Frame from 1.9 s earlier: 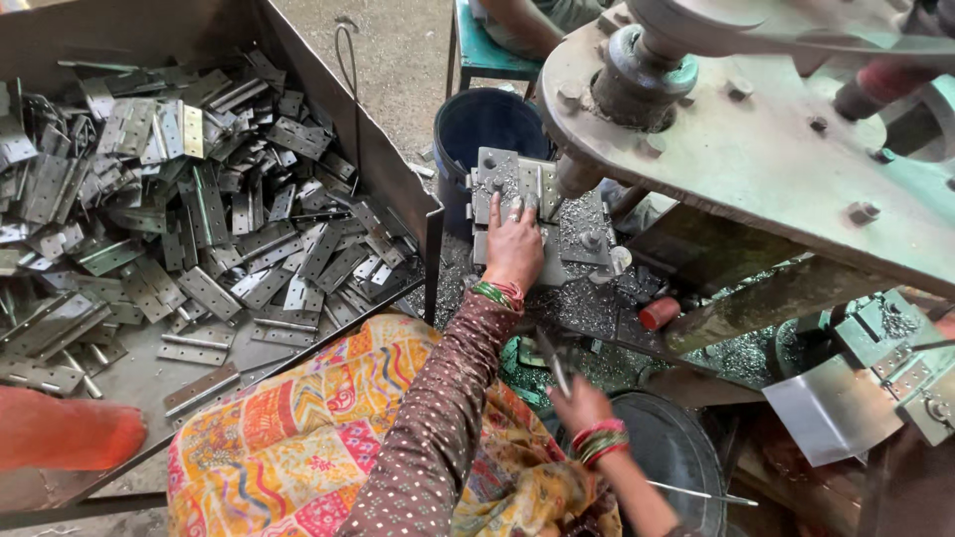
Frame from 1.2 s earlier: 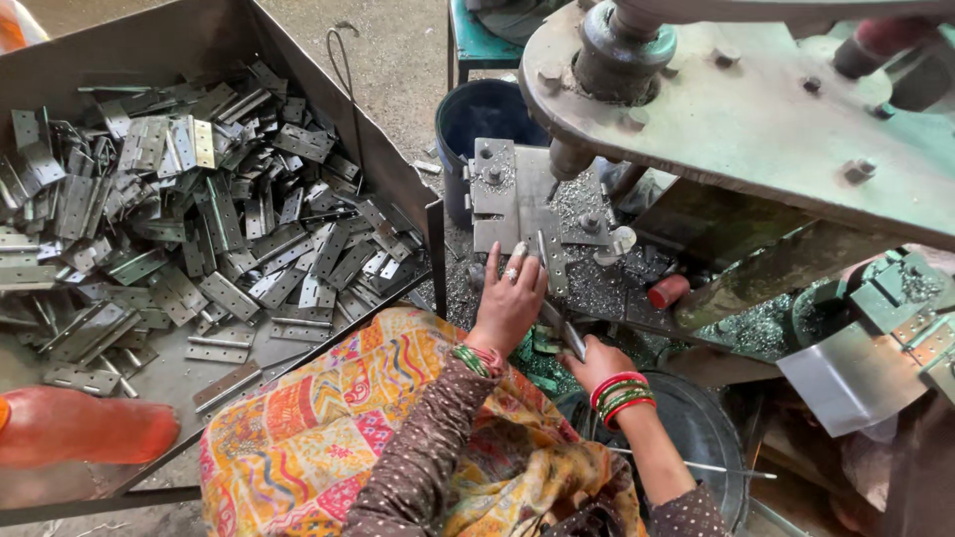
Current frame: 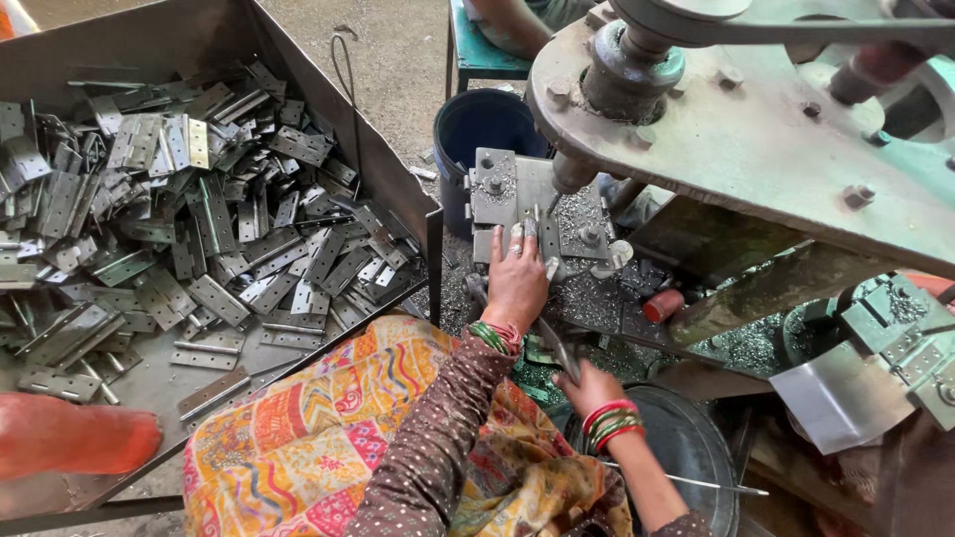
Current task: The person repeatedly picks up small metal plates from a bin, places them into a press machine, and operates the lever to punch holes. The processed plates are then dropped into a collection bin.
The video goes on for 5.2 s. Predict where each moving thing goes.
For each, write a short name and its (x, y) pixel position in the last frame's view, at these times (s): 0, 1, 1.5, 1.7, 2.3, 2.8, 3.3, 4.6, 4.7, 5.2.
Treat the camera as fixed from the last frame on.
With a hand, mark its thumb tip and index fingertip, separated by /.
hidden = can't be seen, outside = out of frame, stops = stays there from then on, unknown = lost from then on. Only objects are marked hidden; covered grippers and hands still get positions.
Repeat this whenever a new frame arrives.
steel press lever handle: (561, 352) (566, 344) (565, 347) (565, 365) (586, 343) (586, 342) (588, 340) (561, 344) (559, 361) (565, 344)
steel hinge with holes: (537, 239) (538, 214) (536, 201) (539, 188) (535, 182) (535, 182) (535, 182) (535, 182) (535, 182) (535, 159)
steel hinge with holes: hidden hidden hidden hidden hidden (300, 304) (289, 312) (536, 230) (537, 230) (540, 212)
left hand: (536, 264)/(530, 241) (535, 248)/(533, 243) (537, 251)/(531, 253) (546, 242)/(536, 242) (338, 300)/(315, 273) (313, 300)/(296, 283) (297, 308)/(292, 305) (539, 259)/(529, 237) (538, 255)/(529, 233) (541, 243)/(535, 231)
right hand: (555, 379)/(578, 379) (562, 374)/(586, 372) (561, 379)/(588, 376) (562, 386)/(584, 390) (580, 368)/(607, 367) (573, 363)/(599, 362) (576, 362)/(602, 362) (557, 371)/(581, 369) (551, 381)/(573, 378) (560, 374)/(584, 374)

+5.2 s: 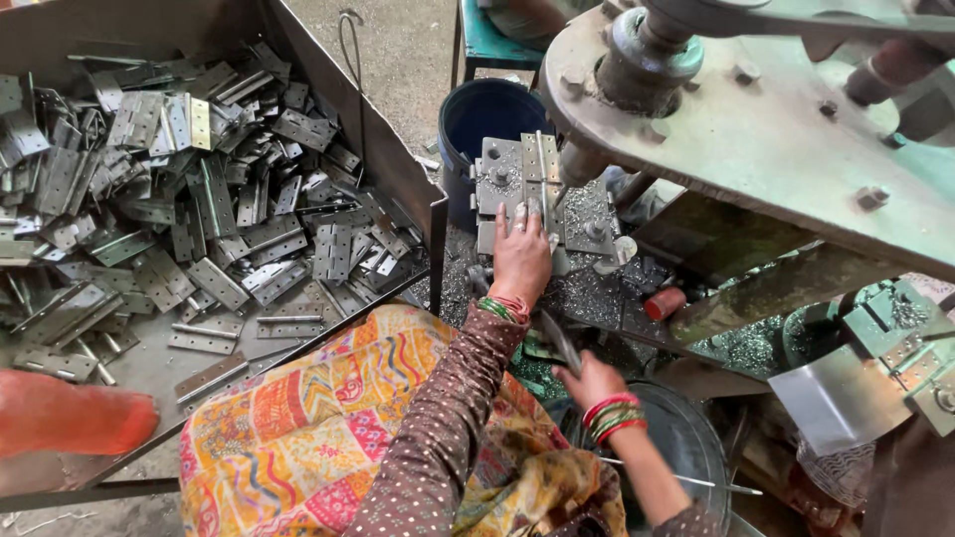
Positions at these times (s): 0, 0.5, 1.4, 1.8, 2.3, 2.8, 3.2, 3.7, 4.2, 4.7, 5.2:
steel press lever handle: (563, 345) (566, 342) (563, 363) (569, 340) (568, 342) (565, 343) (556, 360) (558, 355) (559, 365) (563, 369) (573, 347)
steel hinge with holes: (542, 212) (542, 200) (538, 194) (550, 271) (525, 238) (543, 231) (543, 228) (544, 213) (544, 202) (544, 183) (539, 183)
steel hinge with holes: (333, 252) (333, 252) (333, 252) (333, 252) (333, 252) (333, 252) (333, 252) (333, 252) (333, 252) (333, 252) (312, 253)
left hand: (542, 243)/(537, 231) (541, 238)/(534, 235) (534, 235)/(530, 234) (552, 301)/(550, 291) (546, 255)/(548, 231) (544, 266)/(538, 245) (539, 266)/(534, 252) (545, 253)/(536, 246) (544, 247)/(535, 247) (550, 244)/(543, 246) (354, 257)/(315, 250)
right hand: (557, 374)/(581, 375) (560, 370)/(586, 370) (552, 381)/(576, 378) (558, 366)/(585, 363) (563, 357)/(587, 353) (562, 363)/(583, 355) (549, 388)/(569, 380) (548, 387)/(568, 384) (550, 383)/(570, 380) (557, 388)/(577, 384) (564, 371)/(590, 370)

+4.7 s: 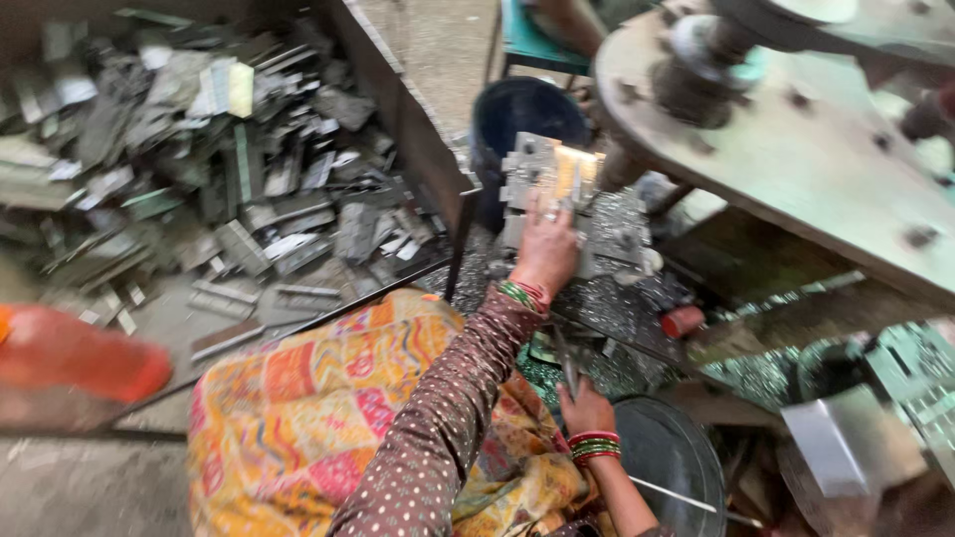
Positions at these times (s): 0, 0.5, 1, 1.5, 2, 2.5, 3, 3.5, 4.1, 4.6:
steel press lever handle: (569, 365) (582, 344) (580, 343) (574, 341) (573, 343) (563, 359) (563, 356) (564, 352) (566, 353) (576, 343)
steel hinge with holes: (573, 176) (568, 175) (568, 175) (568, 175) (568, 175) (568, 175) (568, 150) hidden hidden hidden
steel hinge with holes: (355, 233) (334, 221) (313, 249) (520, 212) (569, 229) (566, 226) (568, 204) (571, 188) (571, 177) (579, 236)
left hand: (574, 237)/(565, 239) (373, 230)/(336, 219) (332, 254)/(328, 244) (523, 254)/(522, 243) (564, 266)/(560, 244) (560, 256)/(557, 241) (563, 241)/(556, 240) (563, 234)/(556, 234) (567, 224)/(557, 228) (582, 283)/(583, 269)
right hand: (562, 384)/(581, 382) (571, 367)/(597, 369) (567, 366)/(592, 368) (564, 367)/(589, 370) (562, 367)/(589, 369) (555, 382)/(573, 379) (552, 379)/(571, 376) (551, 379)/(572, 379) (557, 378)/(578, 386) (566, 363)/(593, 369)

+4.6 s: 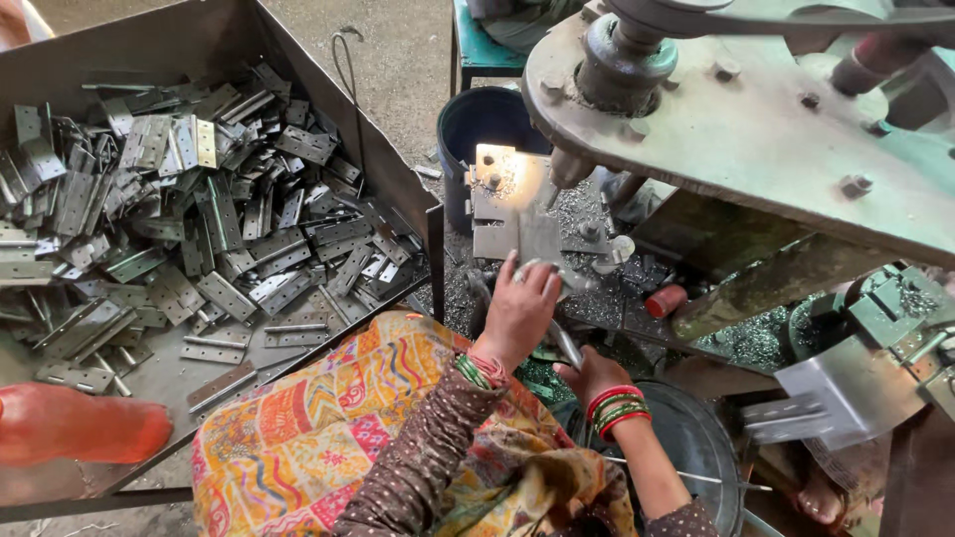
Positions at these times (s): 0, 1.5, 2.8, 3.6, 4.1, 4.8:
steel press lever handle: (566, 345) (561, 345) (560, 340) (551, 356) (531, 346) (531, 346)
steel hinge with holes: (539, 243) (533, 231) (532, 195) (525, 191) (509, 191) (483, 190)
left hand: (554, 287)/(553, 273) (542, 269)/(532, 253) (543, 235)/(532, 236) (532, 255)/(528, 246) (313, 384)/(312, 365) (366, 411)/(372, 382)
right hand: (558, 366)/(586, 369) (553, 372)/(581, 372) (559, 371)/(583, 370) (549, 379)/(568, 375) (546, 433)/(517, 399) (681, 531)/(651, 506)

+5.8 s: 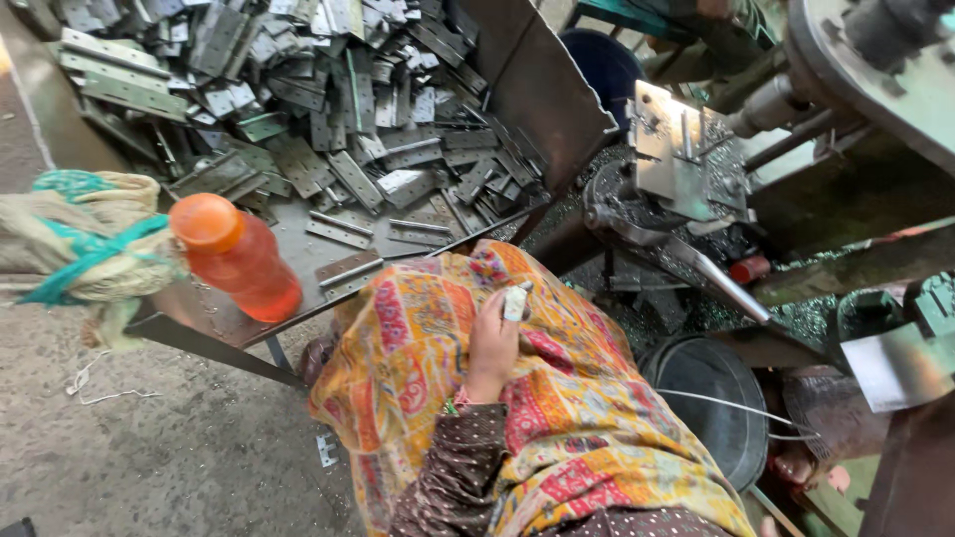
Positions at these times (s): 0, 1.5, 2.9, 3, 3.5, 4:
steel hinge with holes: hidden hidden (363, 243) (368, 252) (611, 232) (647, 202)
left hand: (515, 302)/(519, 289) (426, 293)/(426, 280) (360, 248)/(335, 221) (365, 256)/(344, 235) (582, 251)/(607, 236) (640, 234)/(641, 208)
right hand: (719, 482)/(710, 462) (492, 376)/(486, 379) (387, 388)/(370, 394) (386, 393)/(366, 391) (441, 419)/(434, 411) (687, 341)/(691, 324)

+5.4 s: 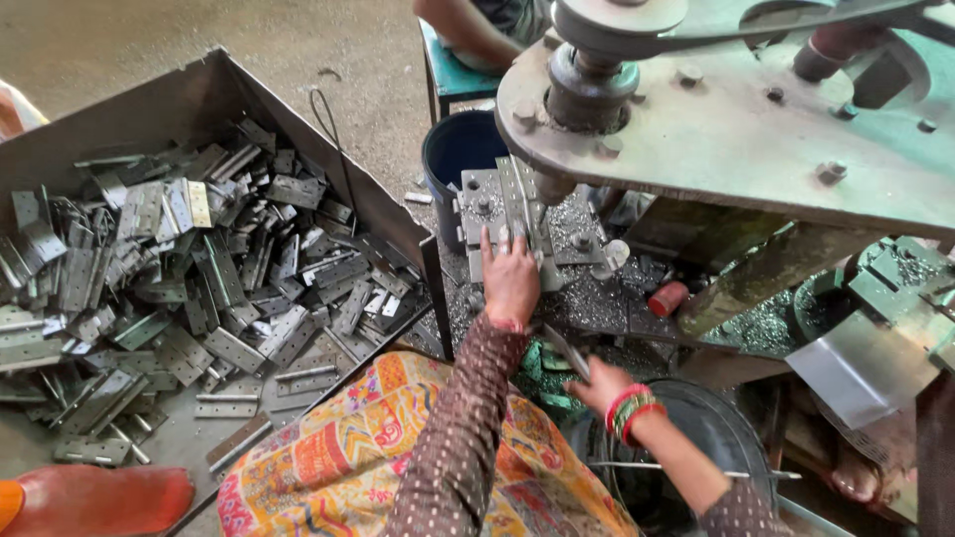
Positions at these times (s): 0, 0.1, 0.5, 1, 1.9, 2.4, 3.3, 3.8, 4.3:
steel hinge with holes: (527, 225) (525, 217) (521, 221) (519, 211) (509, 256) (518, 257) (527, 240) (522, 230) (520, 223)
left hand: (527, 260)/(527, 257) (525, 256)/(523, 255) (522, 256)/(521, 263) (525, 244)/(520, 248) (524, 276)/(525, 247) (535, 289)/(526, 266) (525, 275)/(524, 275) (521, 268)/(527, 263) (521, 260)/(520, 252)
right hand: (569, 384)/(590, 375) (569, 385)/(591, 375) (567, 389)/(591, 379) (567, 396)/(585, 390) (582, 354)/(594, 339) (575, 360)/(590, 349) (569, 394)/(596, 383) (571, 385)/(595, 380) (566, 391)/(592, 389)

